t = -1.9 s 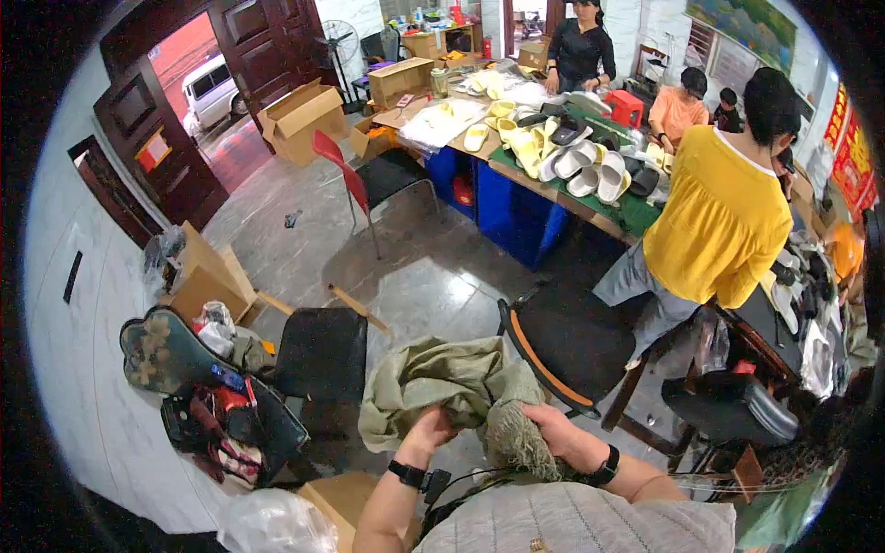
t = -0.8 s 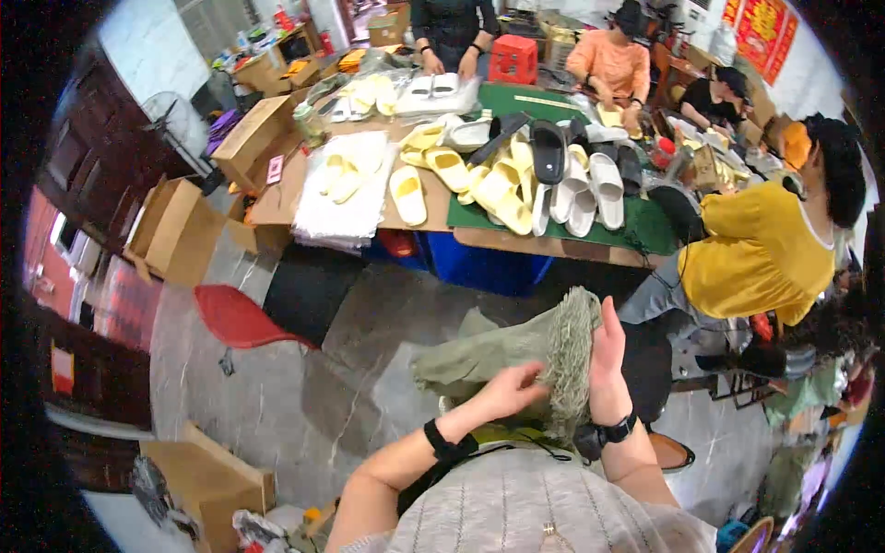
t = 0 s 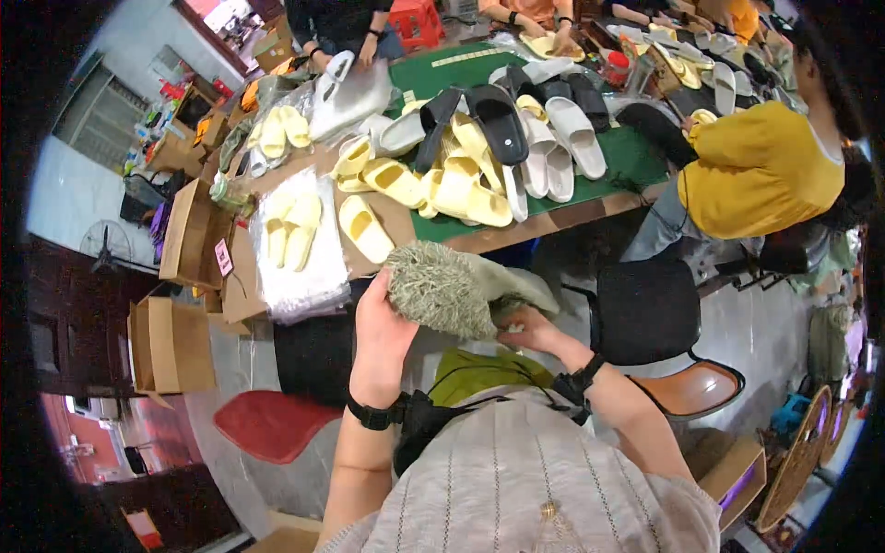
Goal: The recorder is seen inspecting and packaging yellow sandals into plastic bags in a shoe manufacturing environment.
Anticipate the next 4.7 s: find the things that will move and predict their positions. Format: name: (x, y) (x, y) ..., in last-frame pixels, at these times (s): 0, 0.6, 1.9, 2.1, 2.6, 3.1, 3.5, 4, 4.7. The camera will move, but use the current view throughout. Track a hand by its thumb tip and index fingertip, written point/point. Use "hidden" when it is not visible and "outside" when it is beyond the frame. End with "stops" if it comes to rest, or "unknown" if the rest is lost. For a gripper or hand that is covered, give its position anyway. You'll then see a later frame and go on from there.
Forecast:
green woven sack with frayed edge: (465, 289) (445, 297) (435, 305) (429, 305) (434, 297) (441, 292) (439, 300) (462, 291) (452, 303)
left hand: (385, 265)/(412, 249) (326, 230)/(321, 204) (362, 303)/(376, 289) (373, 305)/(390, 285) (403, 276)/(405, 273) (408, 266)/(417, 259) (406, 245)/(413, 236) (434, 298)/(439, 289) (403, 326)/(404, 325)
right hand: (502, 341)/(503, 316) (601, 246)/(599, 238) (477, 309)/(496, 308) (478, 316)/(480, 304) (464, 297)/(476, 307) (486, 266)/(478, 269) (486, 256)/(475, 256) (501, 277)/(506, 276) (452, 477)/(453, 484)

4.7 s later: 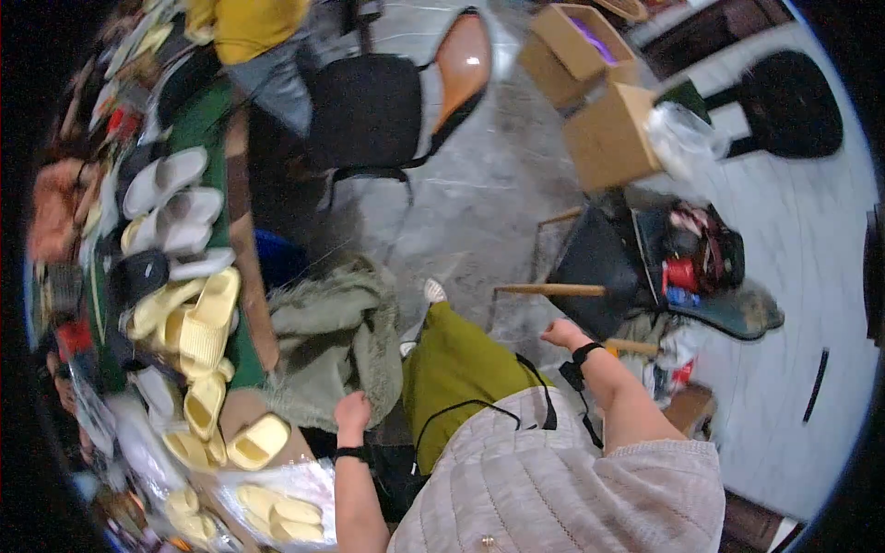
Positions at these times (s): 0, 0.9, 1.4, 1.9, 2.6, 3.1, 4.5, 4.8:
green woven sack with frayed edge: (336, 343) (336, 338) (336, 348) (333, 350) (337, 352) (345, 356) (395, 361) (388, 313)
black padded chair with wooden armrests: (597, 270) (588, 273) (529, 282) (487, 263) (484, 263) (512, 267) stops
left hand: (364, 399)/(364, 397) (378, 394)/(371, 387) (378, 402)/(374, 394) (373, 415)/(370, 410) (401, 392)/(393, 388) (389, 437)/(385, 431) (529, 461)/(517, 466) (500, 408)/(484, 409)
right hand: (541, 337)/(549, 334) (581, 281)/(581, 278) (500, 230)/(503, 238) (455, 231)/(456, 231) (533, 342)/(547, 347) (414, 350)/(396, 335) (389, 255)/(384, 260) (439, 170)/(435, 171)

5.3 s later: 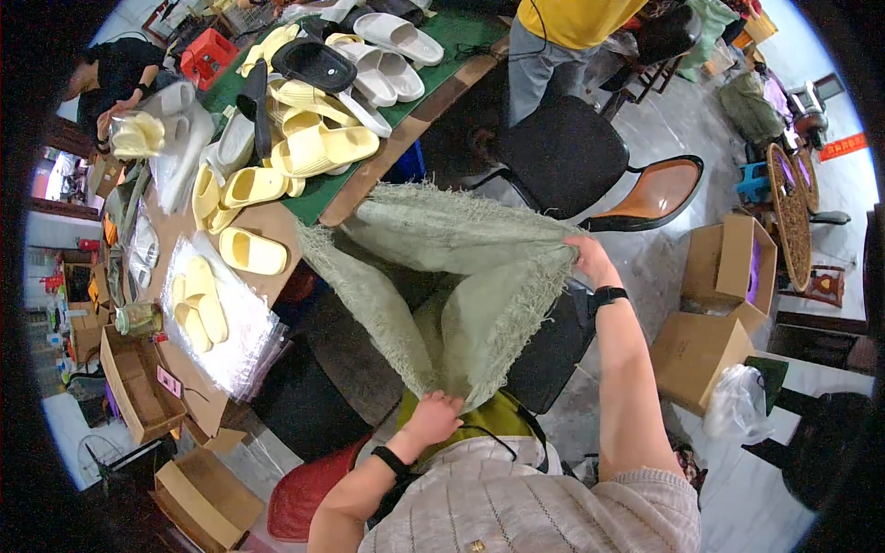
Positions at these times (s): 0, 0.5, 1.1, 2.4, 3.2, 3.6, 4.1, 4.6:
left hand: (461, 422)/(459, 402) (467, 414)/(463, 400) (466, 436)/(463, 424) (441, 409)/(440, 391) (348, 530)/(354, 528) (343, 535)/(344, 533) (255, 521)/(257, 516) (256, 476)/(248, 470)
right hand: (564, 234)/(564, 235) (552, 237)/(572, 243) (555, 246)/(552, 262) (485, 385)/(481, 369) (477, 378)/(481, 366) (484, 371)/(486, 353) (483, 352)/(488, 350) (484, 354)/(484, 344)

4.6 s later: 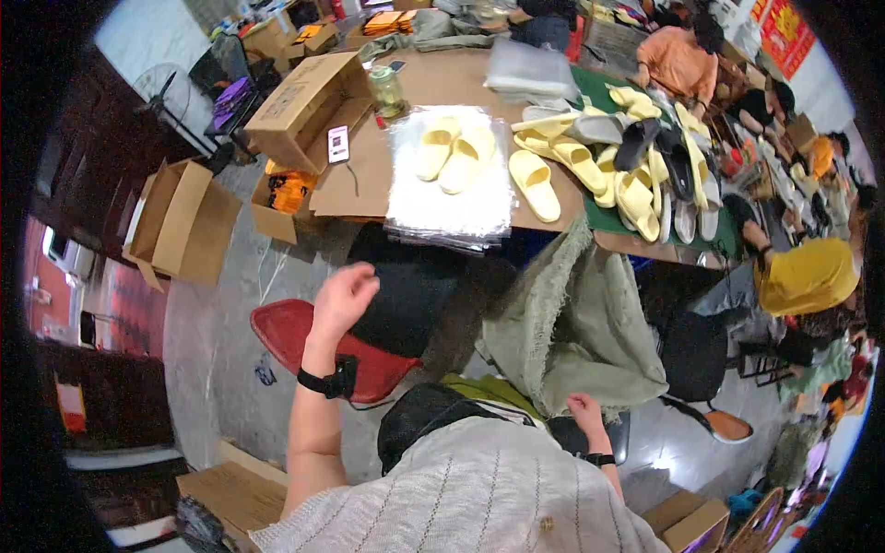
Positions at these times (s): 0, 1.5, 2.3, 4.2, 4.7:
left hand: (374, 284)/(369, 271) (421, 223)/(415, 218) (482, 189)/(489, 176) (407, 233)/(410, 224) (419, 229)/(415, 211)
right hand: (567, 402)/(569, 397) (551, 373)/(558, 361) (468, 334)/(477, 337) (477, 352)/(473, 356) (522, 357)/(514, 362)

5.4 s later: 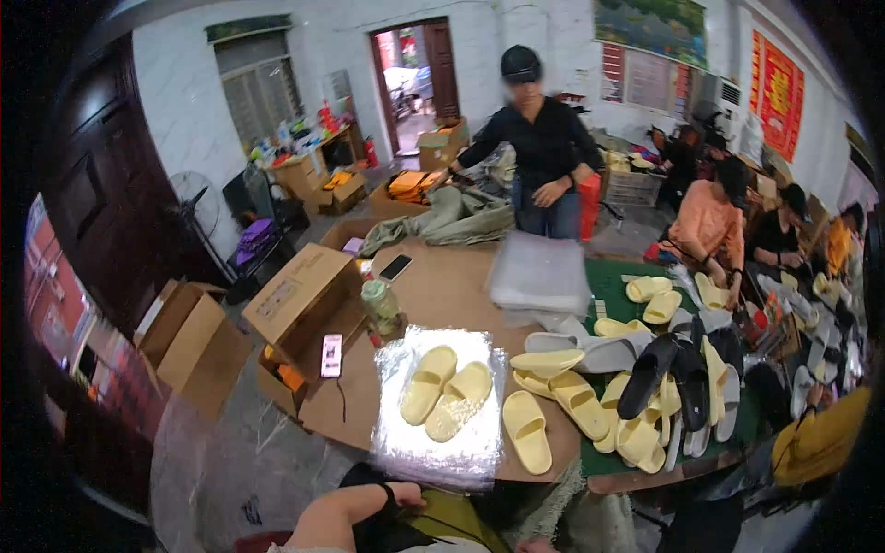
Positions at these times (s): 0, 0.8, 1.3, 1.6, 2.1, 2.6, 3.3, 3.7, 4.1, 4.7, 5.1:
left hand: (425, 507)/(408, 505) (512, 534)/(521, 529) (434, 530)/(437, 529) (413, 512)/(416, 510) (404, 475)/(409, 472) (327, 458)/(326, 465) (358, 477)/(359, 491) (366, 477)/(367, 481) (375, 478)/(374, 485) (364, 399)/(364, 403) (366, 389)/(367, 390)
right hand: (548, 536)/(540, 544) outside/(563, 549) (442, 538)/(435, 534) (414, 531)/(410, 525) (443, 505)/(449, 494) (504, 517)/(506, 518) (514, 541)/(514, 542) (509, 512)/(511, 512) (532, 493)/(535, 490) (511, 442)/(512, 438) (504, 448)/(506, 442)

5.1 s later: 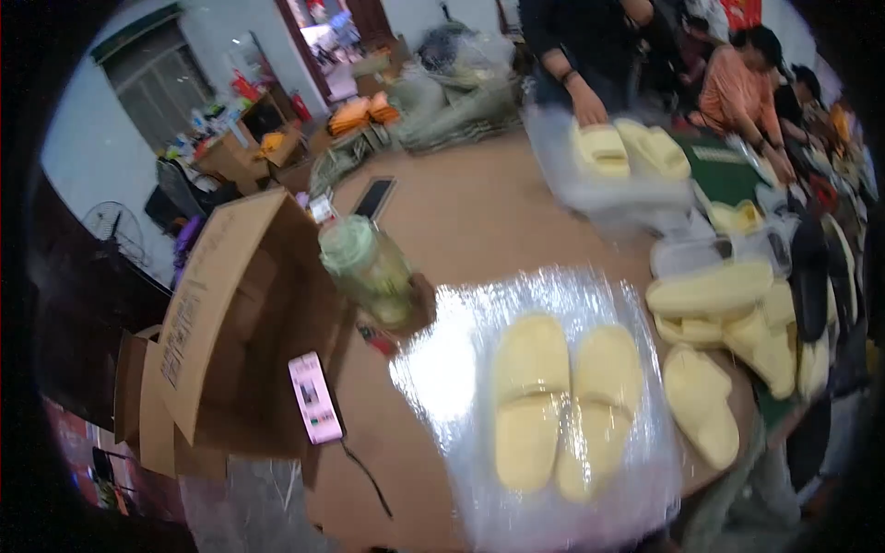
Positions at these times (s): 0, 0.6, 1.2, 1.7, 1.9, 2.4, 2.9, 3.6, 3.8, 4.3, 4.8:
left hand: (385, 408)/(386, 405) outside/(361, 552) outside (396, 537)/(402, 528) (397, 515)/(397, 515) (407, 517)/(404, 518) (406, 522)/(397, 519) (458, 549)/(465, 517) outside/(574, 520) (603, 525)/(599, 523) (595, 517)/(590, 513)
right hand: (606, 415)/(603, 406) outside (683, 550)/(683, 541) outside outside outside outside (584, 478)/(561, 448) (677, 521)/(643, 475) (654, 381)/(661, 379) (610, 347)/(606, 337)

